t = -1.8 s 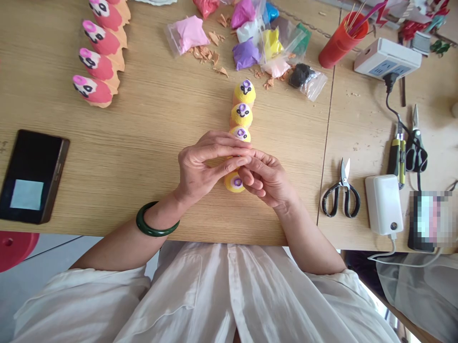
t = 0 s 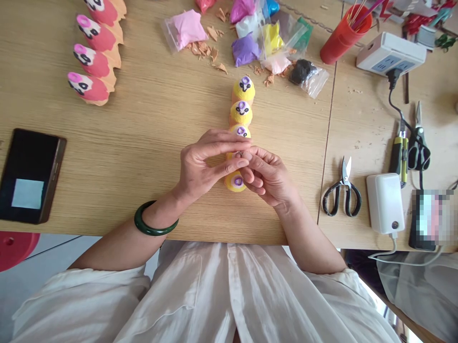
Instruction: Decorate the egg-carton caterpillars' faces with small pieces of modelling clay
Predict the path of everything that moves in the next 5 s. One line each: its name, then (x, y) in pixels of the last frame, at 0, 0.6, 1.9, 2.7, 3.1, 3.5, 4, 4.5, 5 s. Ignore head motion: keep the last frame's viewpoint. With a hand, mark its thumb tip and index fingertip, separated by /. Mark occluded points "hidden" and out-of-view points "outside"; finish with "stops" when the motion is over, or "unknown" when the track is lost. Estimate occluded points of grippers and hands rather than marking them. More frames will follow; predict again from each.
left hand: (248, 160)/(252, 150) (242, 154)/(247, 151) (246, 157)/(251, 144) (238, 147)/(243, 145) (240, 148)/(244, 145) (244, 150)/(247, 147) (245, 150)/(247, 151) (241, 145)/(244, 148) (242, 149)/(248, 147)
right hand: (244, 149)/(244, 163) (238, 150)/(239, 162) (247, 145)/(247, 159) (250, 138)/(244, 154) (247, 144)/(248, 151) (246, 153)/(242, 151) (248, 156)/(237, 150) (249, 150)/(244, 145) (242, 147)/(243, 157)

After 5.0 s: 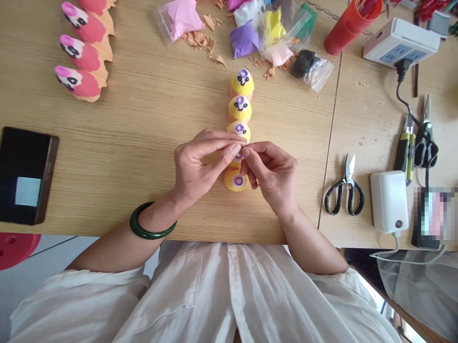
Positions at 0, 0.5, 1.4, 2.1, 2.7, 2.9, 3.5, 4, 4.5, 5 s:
tiny black clay dot: hidden hidden (242, 148) (242, 146) (234, 134) (234, 134) (237, 133) (237, 131) stops
left hand: (241, 148)/(247, 145) (243, 153)/(250, 146) (241, 148)/(247, 146) (241, 147)/(243, 147) (234, 134)/(235, 135) (234, 133)/(235, 134) (235, 132)/(239, 131) (236, 129)/(240, 128) (236, 128)/(238, 128) (233, 126)/(237, 121)
right hand: (240, 145)/(242, 156) (242, 142)/(243, 156) (243, 146)/(245, 153) (243, 143)/(246, 154) (257, 131)/(252, 143) (256, 130)/(251, 143) (255, 130)/(251, 143) (254, 132)/(249, 124) (252, 135)/(243, 126) (254, 137)/(244, 128)

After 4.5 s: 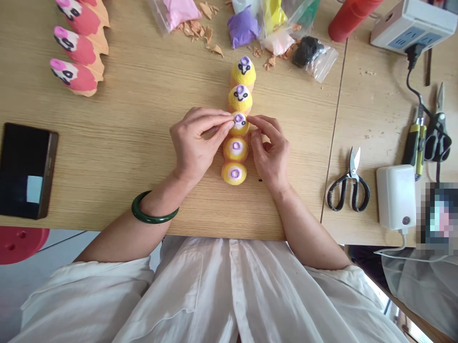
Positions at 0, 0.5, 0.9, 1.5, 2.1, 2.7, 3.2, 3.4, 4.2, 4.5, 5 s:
tiny black clay dot: (234, 122) (232, 122) (226, 118) stops
small black clay strip: (260, 180) (260, 180) (260, 180) (260, 180) (260, 180) (260, 180) (260, 180) (260, 180) (260, 179) (257, 147) (250, 126)
left hand: (234, 121)/(236, 121) (231, 118)/(235, 113) (230, 119)/(234, 116) (228, 119)/(234, 117) (238, 129)/(237, 112) (244, 179)/(247, 186) unknown
right hand: (251, 128)/(242, 119) (253, 130)/(243, 121) (250, 127)/(240, 122) (252, 132)/(243, 123) (252, 132)/(245, 123) (262, 124)/(258, 123) (261, 121)/(252, 122) (261, 123)/(253, 124) (265, 180)/(260, 183) (262, 143)/(265, 143) (248, 131)/(251, 119)

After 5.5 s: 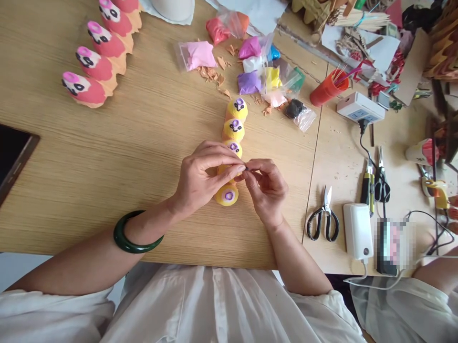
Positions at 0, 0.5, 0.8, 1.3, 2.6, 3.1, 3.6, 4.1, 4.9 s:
left hand: (242, 165)/(244, 168) (243, 166)/(243, 172) (230, 146)/(226, 152) (217, 122)/(207, 135) (166, 226)/(167, 225) (163, 225)/(166, 228) (165, 225)/(169, 230) (164, 232)/(167, 239) (162, 240)/(164, 244)
right hand: (244, 175)/(246, 168) (245, 176)/(244, 172) (263, 156)/(261, 162) (264, 154)/(258, 162) (265, 154)/(259, 159) (256, 155)/(253, 164) (278, 197)/(277, 203) (279, 215)/(278, 221) (280, 220)/(275, 226)

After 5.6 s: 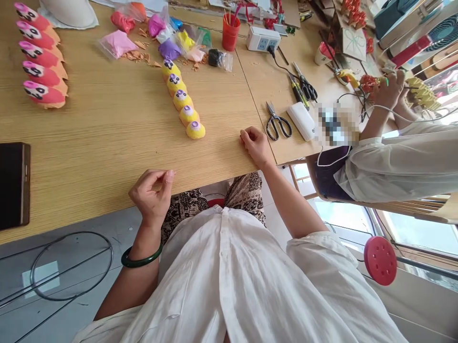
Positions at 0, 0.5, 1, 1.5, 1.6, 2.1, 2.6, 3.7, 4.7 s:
left hand: (171, 171)/(171, 178) (175, 158)/(173, 164) (174, 134)/(177, 137) (168, 125)/(170, 131) (170, 124)/(171, 132) (173, 128)/(175, 138) (180, 134)/(177, 136) (173, 128)/(177, 136) (187, 145)/(189, 152)
right hand: (239, 128)/(243, 139) (240, 128)/(243, 139) (240, 131)/(244, 142) (240, 130)/(243, 142) (240, 129)/(244, 142) (241, 128)/(245, 145) (240, 128)/(245, 144) (241, 125)/(243, 139) (223, 141)/(223, 151)

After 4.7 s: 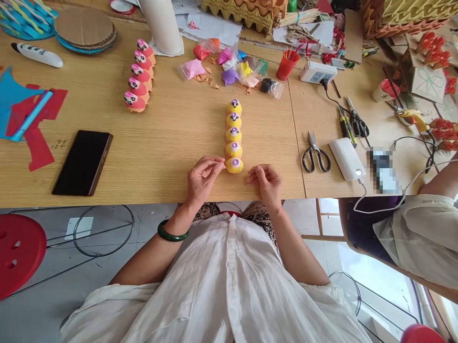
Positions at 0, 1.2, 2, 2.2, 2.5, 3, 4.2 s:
left hand: (223, 163)/(223, 167) (240, 182)/(244, 183) (240, 187)/(240, 191) (239, 186)/(241, 190) (240, 187)/(241, 188) stops
right hand: (257, 165)/(253, 173) (247, 181)/(247, 192) (241, 185)/(242, 199) stops

